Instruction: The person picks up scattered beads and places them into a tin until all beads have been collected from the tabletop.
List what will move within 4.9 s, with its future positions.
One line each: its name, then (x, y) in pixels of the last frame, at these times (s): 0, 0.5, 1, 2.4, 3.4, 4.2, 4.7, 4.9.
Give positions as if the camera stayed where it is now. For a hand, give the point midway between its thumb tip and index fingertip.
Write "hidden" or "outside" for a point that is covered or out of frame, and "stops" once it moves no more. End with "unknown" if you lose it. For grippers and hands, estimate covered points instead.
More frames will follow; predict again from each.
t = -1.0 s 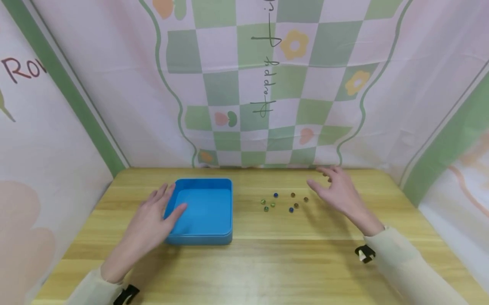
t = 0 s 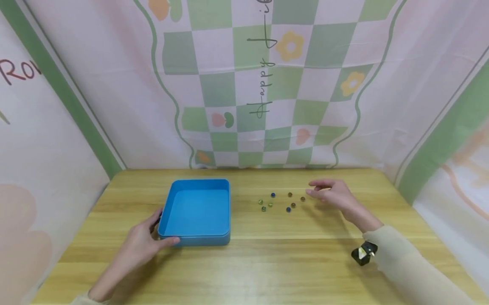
right hand: (318, 187) (319, 192) (317, 194) (314, 197) (313, 197) unknown

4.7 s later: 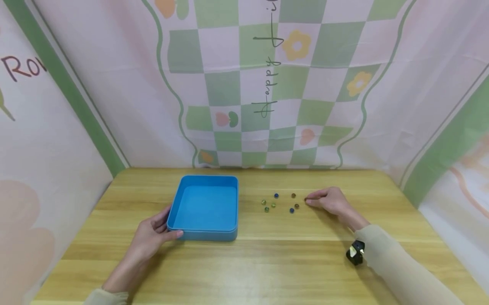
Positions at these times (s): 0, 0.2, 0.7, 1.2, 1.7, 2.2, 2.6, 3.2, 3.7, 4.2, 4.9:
brown glass bead: (306, 199) (305, 199) (302, 199) (303, 196) (289, 190) (268, 184) (252, 183) (239, 183) (229, 182) (219, 183) (207, 185)
right hand: (316, 200) (316, 200) (313, 200) (313, 198) (299, 191) (280, 185) (265, 185) (249, 183) (239, 184) (230, 186) (218, 186)

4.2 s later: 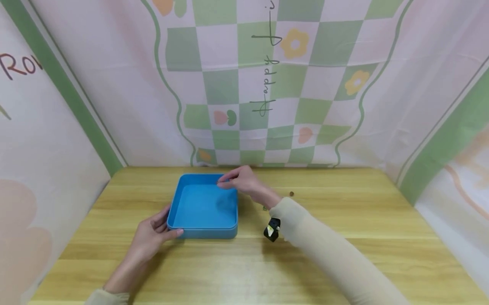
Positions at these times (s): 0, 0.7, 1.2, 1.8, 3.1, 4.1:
brown glass bead: (218, 182) (206, 184) (201, 186) (198, 190) (198, 191) (193, 207)
right hand: (228, 185) (217, 185) (212, 187) (209, 190) (209, 191) (211, 186)

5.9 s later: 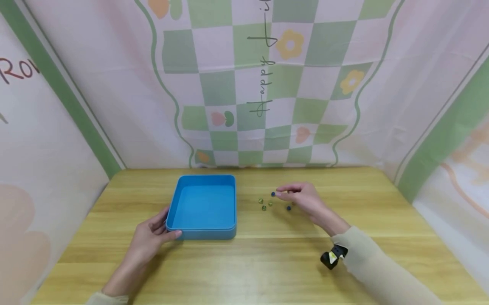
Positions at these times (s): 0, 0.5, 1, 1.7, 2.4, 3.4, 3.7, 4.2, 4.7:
brown glass bead: (293, 204) (293, 204) (293, 204) (292, 204) (292, 204) (290, 200) (285, 198) (276, 194) (260, 189)
right hand: (287, 192) (299, 197) (304, 202) (303, 203) (302, 204) (300, 201) (295, 198) (287, 194) (271, 189)

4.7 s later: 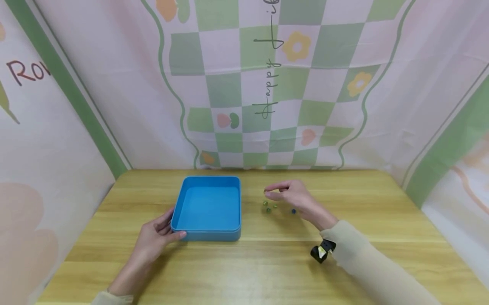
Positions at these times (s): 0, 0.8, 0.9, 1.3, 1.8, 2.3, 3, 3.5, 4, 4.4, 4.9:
brown glass bead: (265, 191) (242, 192) (239, 192) (228, 192) (217, 188) (212, 188) (203, 190) (199, 192) (197, 193) stops
right hand: (275, 192) (252, 192) (249, 192) (239, 192) (228, 190) (223, 188) (214, 191) (211, 193) stops

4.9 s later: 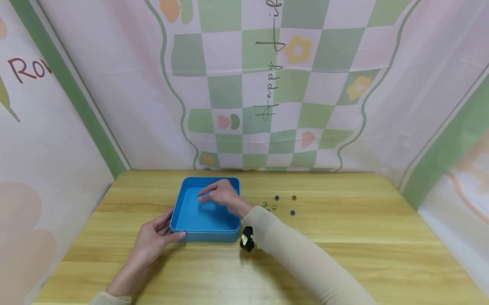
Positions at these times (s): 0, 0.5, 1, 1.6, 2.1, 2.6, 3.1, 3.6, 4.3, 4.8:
brown glass bead: (199, 197) (201, 197) (200, 213) stops
right hand: (209, 197) (211, 197) (211, 195) (224, 186) (251, 188) (271, 196) (288, 201) (299, 201) (301, 205) (301, 208)

